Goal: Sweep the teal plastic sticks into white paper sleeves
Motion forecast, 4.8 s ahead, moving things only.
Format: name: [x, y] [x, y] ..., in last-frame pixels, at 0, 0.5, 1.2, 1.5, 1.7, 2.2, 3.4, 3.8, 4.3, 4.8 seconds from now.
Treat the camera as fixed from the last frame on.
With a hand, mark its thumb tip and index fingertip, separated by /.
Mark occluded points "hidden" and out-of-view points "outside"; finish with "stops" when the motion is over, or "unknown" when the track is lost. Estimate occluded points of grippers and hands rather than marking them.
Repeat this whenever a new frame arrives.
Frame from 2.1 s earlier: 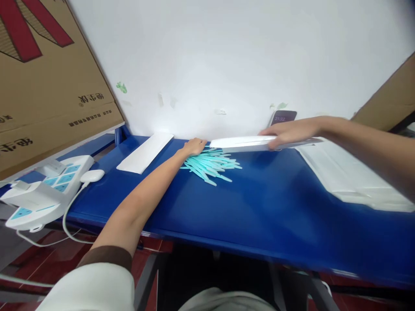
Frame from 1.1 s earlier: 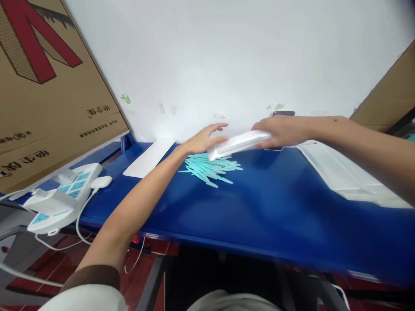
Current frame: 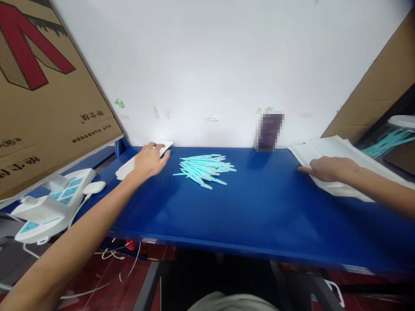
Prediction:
white paper sleeve: [327, 168] [324, 164] [249, 191] [250, 196] [254, 195] [262, 197] [225, 154] [210, 151] [209, 152] [244, 150]
left hand: [170, 152]/[165, 148] [201, 181]/[205, 157] [184, 176]/[184, 156] [186, 173]/[184, 156] [187, 157]/[189, 157] [195, 175]/[196, 171] [207, 182]/[201, 159] [207, 181]/[203, 155] [206, 182]/[202, 154] [207, 181]/[201, 157]
right hand: [300, 173]/[318, 172] [292, 173]/[310, 175] [268, 164]/[274, 170] [271, 179]/[260, 169] [273, 181]/[250, 173] [285, 207]/[295, 197] [245, 150]/[249, 148] [226, 144]/[236, 144] [222, 144]/[227, 144] [262, 138]/[265, 145]

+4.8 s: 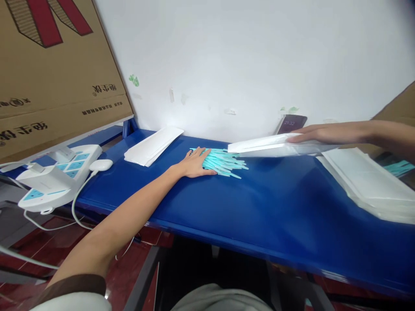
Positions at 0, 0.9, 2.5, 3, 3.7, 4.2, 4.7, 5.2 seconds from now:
white paper sleeve: [279, 145] [260, 142] [248, 146] [252, 146] [295, 153] [272, 155] [277, 151] [243, 131]
left hand: [217, 174]/[212, 149] [215, 163]/[214, 151] [212, 154]/[213, 149] [212, 151]/[213, 151] [208, 153]/[211, 149] [221, 148]/[222, 140] [232, 156]/[234, 155] [196, 142]/[200, 145]
right hand: [287, 137]/[285, 146] [264, 134]/[268, 141] [255, 143]/[250, 140] [259, 143]/[254, 144] [301, 145]/[295, 154] [283, 156]/[273, 152] [282, 153]/[273, 153] [246, 123]/[254, 126]

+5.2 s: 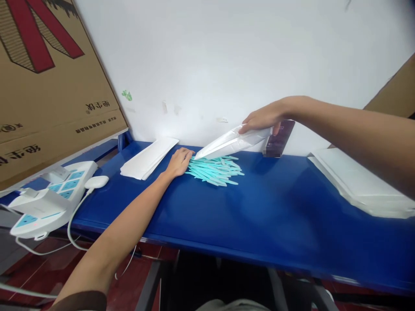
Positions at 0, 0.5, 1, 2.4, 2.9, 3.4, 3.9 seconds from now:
white paper sleeve: [235, 142] [266, 143] [293, 180] [154, 156] [154, 159] [148, 160] [148, 160]
white paper sleeve: [355, 175] [355, 175] [355, 175] hidden [310, 206] [297, 203] [281, 175]
left hand: [191, 152]/[195, 154] [197, 153]/[201, 150] [216, 152]/[217, 154] [162, 157]/[152, 146] [169, 146]/[163, 142] [205, 156]/[207, 156] [199, 156]/[201, 154]
right hand: [237, 132]/[246, 134] [269, 125]/[280, 131] [313, 173]/[304, 174] unknown

